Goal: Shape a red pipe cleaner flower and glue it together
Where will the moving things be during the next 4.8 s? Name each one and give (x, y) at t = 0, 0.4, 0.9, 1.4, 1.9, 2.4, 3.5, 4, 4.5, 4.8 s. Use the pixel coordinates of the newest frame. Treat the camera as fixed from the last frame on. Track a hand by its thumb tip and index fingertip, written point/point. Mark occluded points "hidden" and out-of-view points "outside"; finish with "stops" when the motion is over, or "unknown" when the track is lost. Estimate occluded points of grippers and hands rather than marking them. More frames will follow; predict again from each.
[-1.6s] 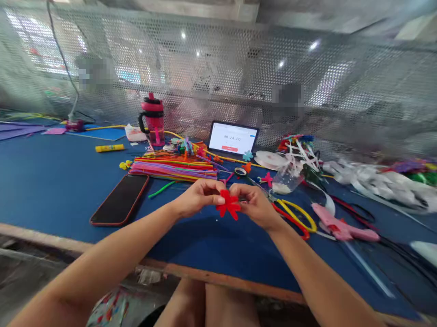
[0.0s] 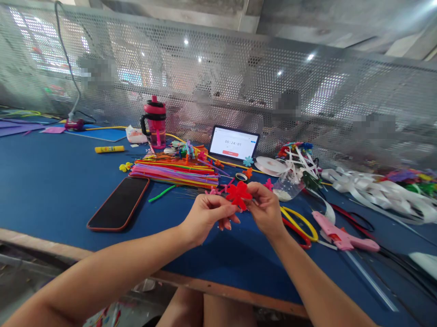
red pipe cleaner flower: (239, 195) (240, 194) (235, 195) (238, 194) (228, 192) (217, 181) (191, 155) (220, 185) (223, 190) (225, 192)
left hand: (238, 206)/(238, 213) (238, 203)/(237, 212) (236, 204)/(227, 212) (243, 218)/(243, 220) (234, 202)/(229, 188) (223, 187)/(219, 186) (193, 164)/(195, 162) (212, 186)/(221, 186) (217, 192)/(225, 191) (218, 199)/(225, 197)
right hand: (240, 198)/(242, 198) (240, 198)/(243, 198) (238, 198)/(239, 200) (239, 197)/(240, 196) (232, 200)/(230, 193) (232, 196)/(227, 186) (227, 196)/(231, 177) (231, 198)/(226, 198) (226, 198)/(219, 202) (226, 201)/(225, 203)

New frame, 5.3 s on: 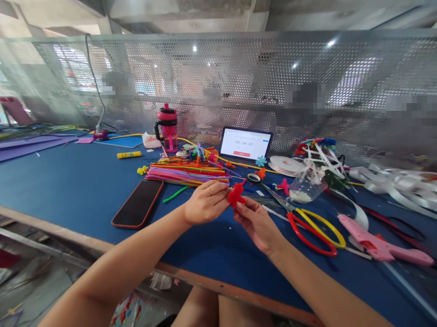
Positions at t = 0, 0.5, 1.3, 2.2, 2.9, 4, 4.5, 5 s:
right hand: (236, 205)/(235, 203) (238, 202)/(240, 201) (238, 205)/(241, 207) (242, 201)/(242, 203) (242, 202)/(242, 205) (241, 201)/(242, 203) (241, 202)/(245, 204) (243, 207)/(243, 198)

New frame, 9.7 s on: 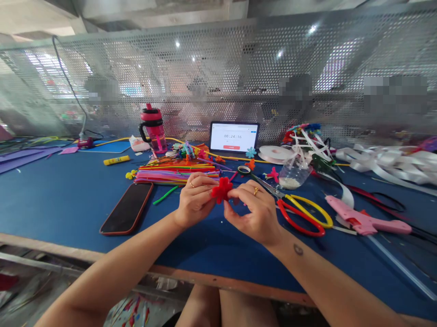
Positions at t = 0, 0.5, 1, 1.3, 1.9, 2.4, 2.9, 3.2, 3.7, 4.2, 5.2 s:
right hand: (227, 201)/(227, 200) (228, 200)/(228, 202) (227, 200)/(228, 205) (228, 200)/(229, 206) (227, 200)/(228, 206) (230, 195)/(228, 192) (228, 193)/(226, 192) (224, 194)/(228, 192) (227, 193)/(229, 190) (227, 195)/(229, 191) (226, 199)/(225, 192)

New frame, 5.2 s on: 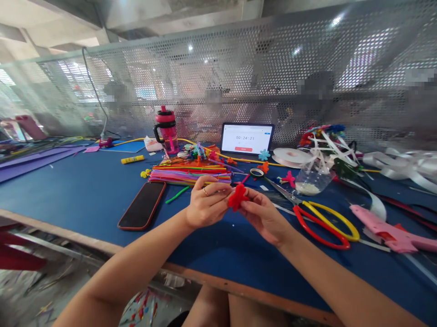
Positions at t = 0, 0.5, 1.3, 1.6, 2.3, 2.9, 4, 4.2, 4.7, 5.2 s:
right hand: (239, 202)/(238, 195) (238, 205)/(235, 196) (238, 200)/(239, 188) (239, 199)/(244, 185) (242, 193)/(240, 194) (242, 193)/(242, 193) (240, 199)/(239, 198) (240, 198)/(240, 198) (241, 194)/(241, 200) (244, 189)/(241, 197)

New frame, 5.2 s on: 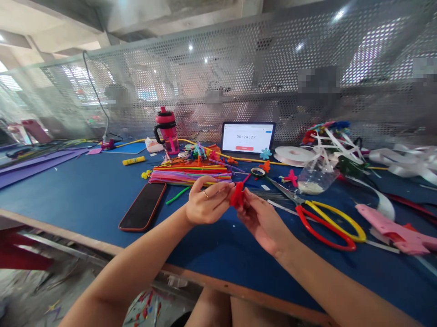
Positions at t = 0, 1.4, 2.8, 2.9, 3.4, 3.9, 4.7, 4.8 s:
right hand: (244, 189)/(241, 197) (240, 202)/(239, 219) (237, 204)/(241, 206) (238, 204)/(241, 207) (241, 203)/(241, 205) (246, 202)/(240, 206) (245, 201)/(238, 200) (245, 200)/(238, 200)

